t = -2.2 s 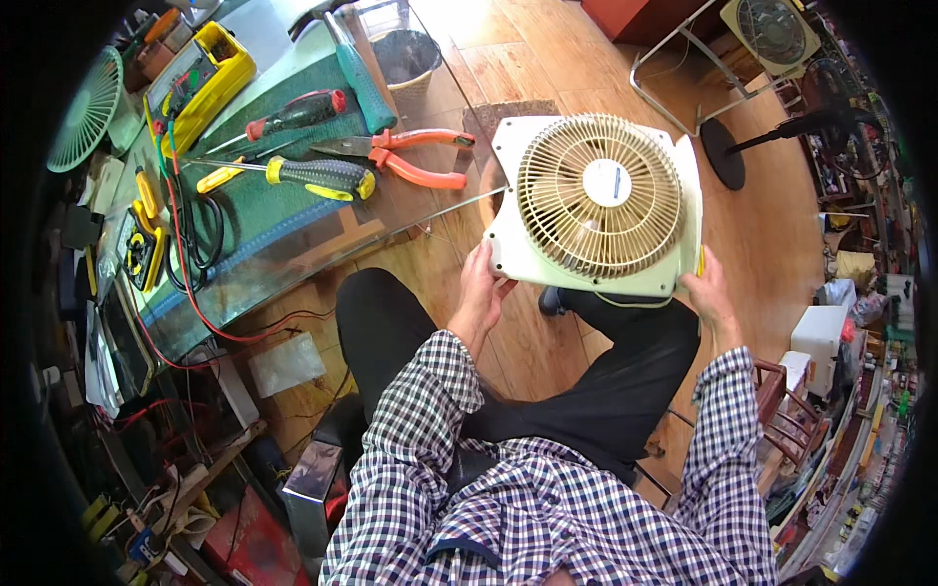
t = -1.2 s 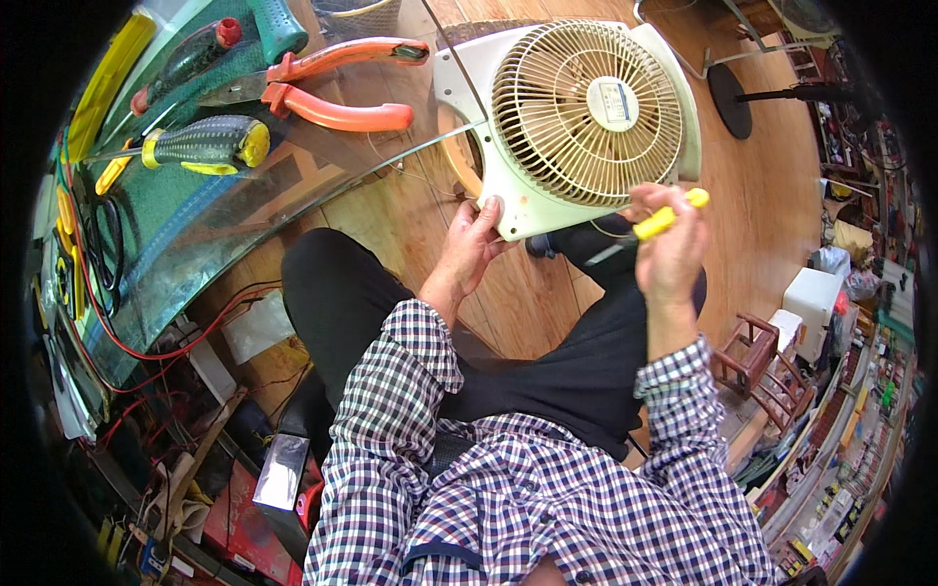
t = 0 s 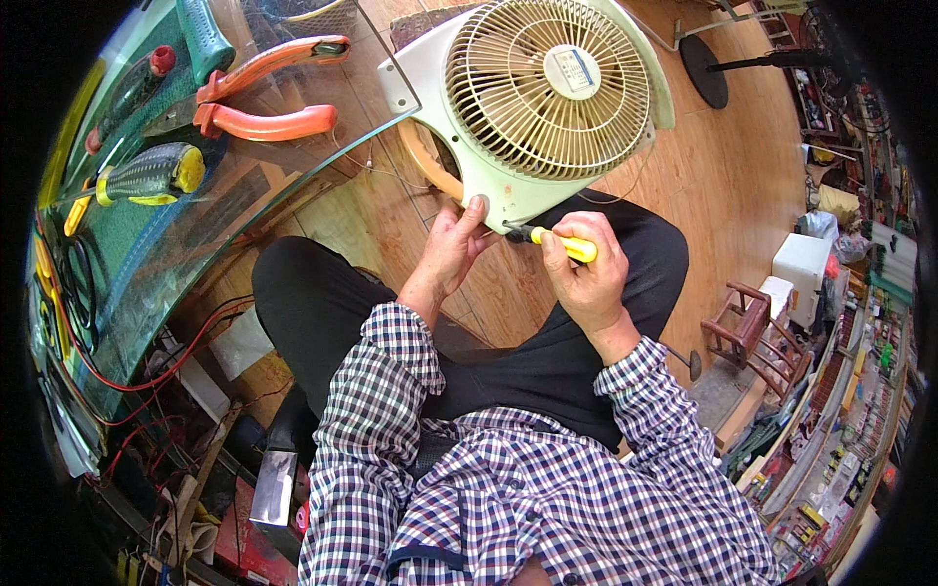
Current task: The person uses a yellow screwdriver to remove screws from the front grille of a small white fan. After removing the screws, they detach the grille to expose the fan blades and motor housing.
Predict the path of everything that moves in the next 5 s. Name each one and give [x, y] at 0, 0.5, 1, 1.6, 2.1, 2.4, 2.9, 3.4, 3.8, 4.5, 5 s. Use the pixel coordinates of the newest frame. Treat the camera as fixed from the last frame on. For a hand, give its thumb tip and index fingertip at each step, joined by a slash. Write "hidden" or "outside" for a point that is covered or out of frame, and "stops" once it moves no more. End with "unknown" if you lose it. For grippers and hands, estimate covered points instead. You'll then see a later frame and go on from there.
yellow-handled screwdriver: [551, 240] [542, 243] [535, 248] [537, 244] [537, 239] [537, 238] [537, 239] [532, 237] [571, 197] [431, 190] [198, 114]
white fan grille cover: [535, 103] [538, 100] [538, 103] [537, 102] [539, 103] [540, 102] [540, 100] [537, 95] [547, 92] [556, 85] [600, 76]
fan body with blades: [523, 113] [526, 111] [528, 115] [528, 114] [528, 115] [529, 113] [529, 112] [525, 106] [532, 105] [541, 97] [538, 98]
left hand: [477, 194]/[489, 191] [482, 195]/[493, 189] [487, 199]/[499, 194] [490, 200]/[505, 196] [491, 201]/[501, 193] [501, 205]/[499, 191] [504, 210]/[501, 191] [496, 197]/[490, 184] [470, 168]/[472, 162] [481, 156]/[484, 156] [472, 149]/[482, 147]
right hand: [540, 235]/[560, 227] [533, 243]/[553, 235] [535, 259]/[546, 244] [552, 263]/[555, 249] [549, 256]/[558, 243] [547, 252]/[559, 238] [545, 247]/[560, 240] [533, 238]/[543, 226] [577, 173]/[581, 174] [615, 162]/[595, 137] [341, 89]/[320, 36]

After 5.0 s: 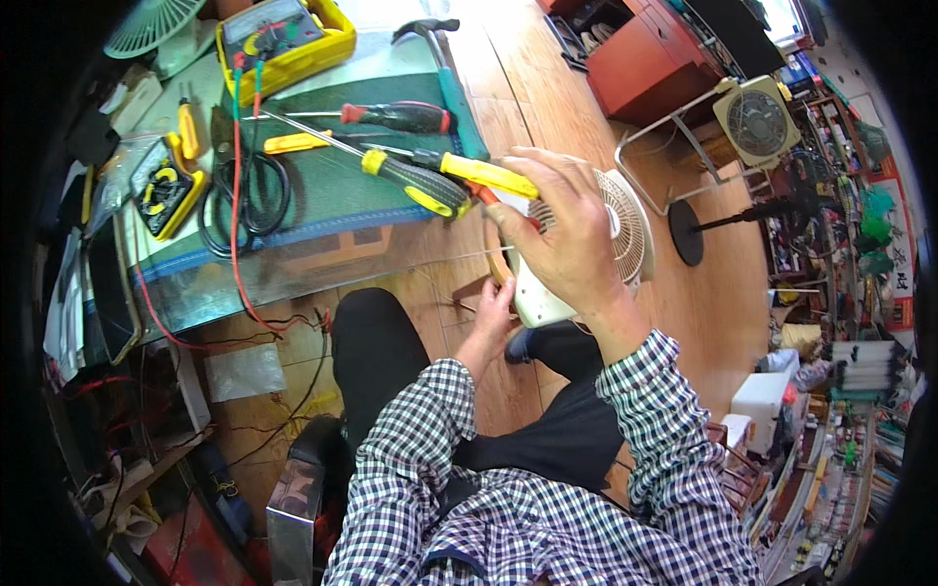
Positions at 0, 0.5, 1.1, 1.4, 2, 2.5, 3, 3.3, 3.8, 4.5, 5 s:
white fan grille cover: [613, 237] [580, 240] [579, 237] [576, 243] [570, 246] [569, 245] [562, 250] [552, 245] [548, 241] [548, 234] [549, 231]
fan body with blades: [568, 247] [569, 247] [569, 244] [567, 246] [561, 252] [560, 252] [554, 256] [545, 253] [541, 251] stops
left hand: [512, 276]/[515, 277] [498, 265]/[517, 264] [490, 261]/[516, 258] [483, 259]/[513, 260] [506, 260]/[518, 260] [504, 274]/[502, 267] [497, 273]/[491, 264] [489, 272]/[484, 263] [483, 268]/[483, 258] [470, 227]/[471, 217] [438, 223]/[440, 218]
right hand: [509, 202]/[521, 169] [519, 302]/[520, 270] [513, 296]/[519, 275] [520, 279]/[533, 256] [554, 262]/[586, 213] [553, 263]/[583, 218] [622, 306]/[631, 310] [602, 299]/[588, 305] [596, 297]/[583, 306] [583, 293]/[570, 294] [581, 295]/[565, 299]

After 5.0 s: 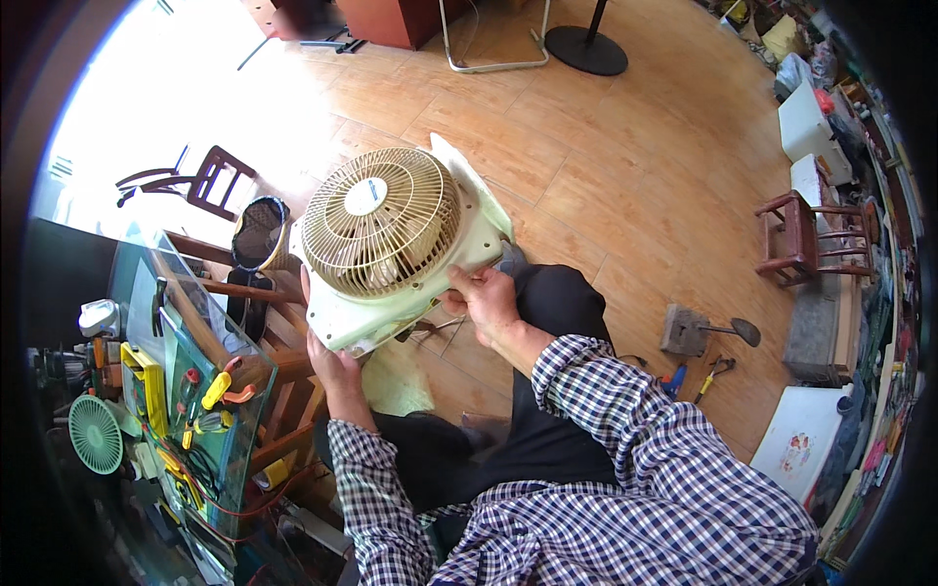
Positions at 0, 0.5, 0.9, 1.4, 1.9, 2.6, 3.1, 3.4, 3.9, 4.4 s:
white fan grille cover: [387, 239] [381, 244] [372, 240] [376, 236] [379, 246] [367, 250] [352, 254] [351, 260] [369, 265] [360, 262]
fan body with blades: [393, 253] [386, 258] [375, 253] [383, 250] [382, 260] [375, 264] [364, 267] [363, 273] [374, 277] [368, 272]
left hand: [320, 324]/[325, 312] [393, 303]/[400, 301] [356, 312]/[365, 308] [361, 309]/[377, 307] [375, 306]/[395, 314] [332, 315]/[356, 316] [305, 321]/[327, 317] [301, 324]/[321, 319] [310, 323]/[327, 316] [303, 333]/[317, 321]
right hand: [452, 265]/[452, 273] [438, 284]/[444, 306] [452, 266]/[474, 265] [452, 271]/[470, 282] [449, 276]/[465, 286] [485, 217]/[486, 189] [467, 230]/[461, 229] [465, 234]/[457, 240] [473, 241]/[471, 240] [464, 244]/[461, 248]

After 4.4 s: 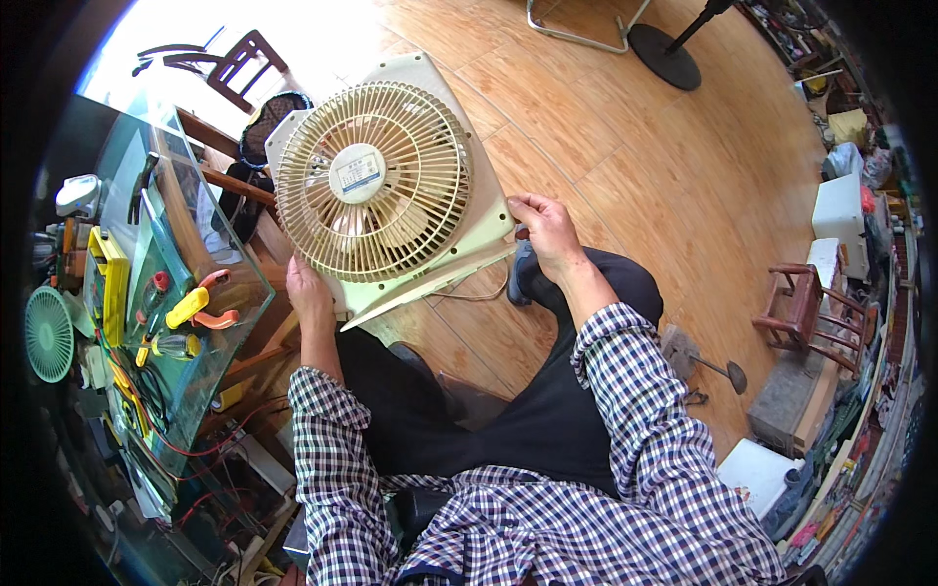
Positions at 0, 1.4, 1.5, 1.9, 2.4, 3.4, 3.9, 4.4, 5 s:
white fan grille cover: [384, 188] [430, 171] [431, 169] [448, 158] [454, 154] [443, 152] [427, 142] [409, 148] [413, 156]
fan body with blades: [390, 201] [427, 193] [428, 193] [442, 182] [454, 186] [453, 208] [439, 208] [412, 186] [416, 193]
left hand: [297, 251]/[315, 240] [345, 234]/[353, 217] [349, 232]/[354, 214] [358, 244]/[352, 224] [388, 260]/[408, 253] [382, 264]/[375, 251] [368, 262]/[371, 250] [358, 273]/[363, 264] [344, 269]/[361, 263]
right hand: [506, 201]/[499, 204] [555, 167]/[537, 169] [560, 163]/[540, 164] [585, 158]/[564, 153] [587, 141]/[562, 140] [576, 129]/[551, 139] [575, 120]/[546, 126] [549, 141]/[527, 142] [547, 154]/[523, 155]

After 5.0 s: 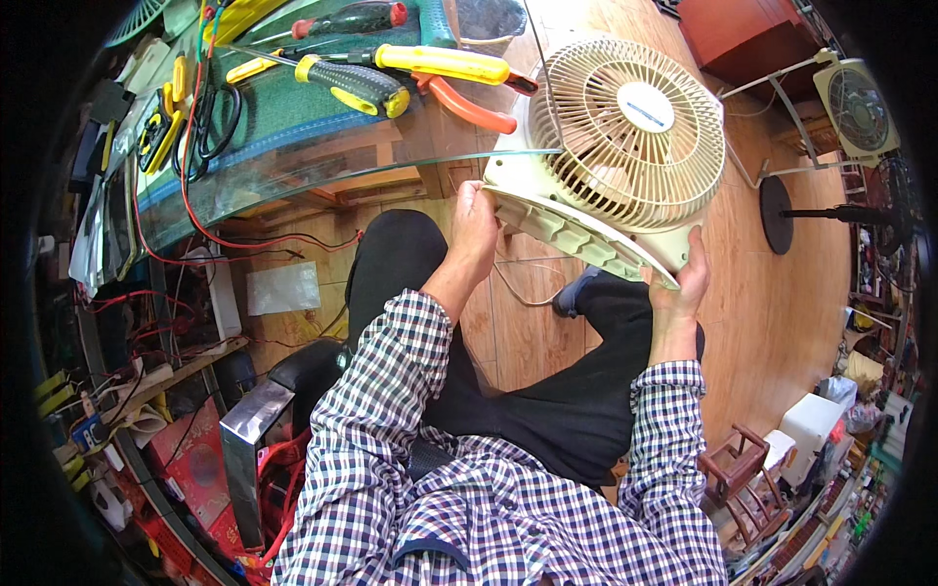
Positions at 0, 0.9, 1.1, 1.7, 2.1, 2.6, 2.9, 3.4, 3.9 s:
white fan grille cover: [616, 146] [652, 149] [691, 150] [741, 203] [746, 330] [647, 365] [633, 369] [622, 362] [631, 362]
fan body with blades: [592, 173] [586, 195] [594, 186] [586, 178] [573, 174] [554, 162] stops
left hand: [486, 178]/[500, 185] [513, 210]/[514, 194] [515, 207]/[507, 192] [479, 191]/[477, 193] [463, 183]/[464, 185] [444, 182]/[449, 184] [441, 184]/[447, 182] [449, 183]/[455, 185] [449, 185]/[453, 187]
right hand: [697, 229]/[675, 213] [707, 239]/[696, 227] [726, 246]/[711, 226] [753, 287]/[741, 282] [743, 365]/[736, 380] [620, 376]/[625, 377] [590, 393]/[593, 392] [625, 414]/[619, 416] [593, 387]/[595, 386]

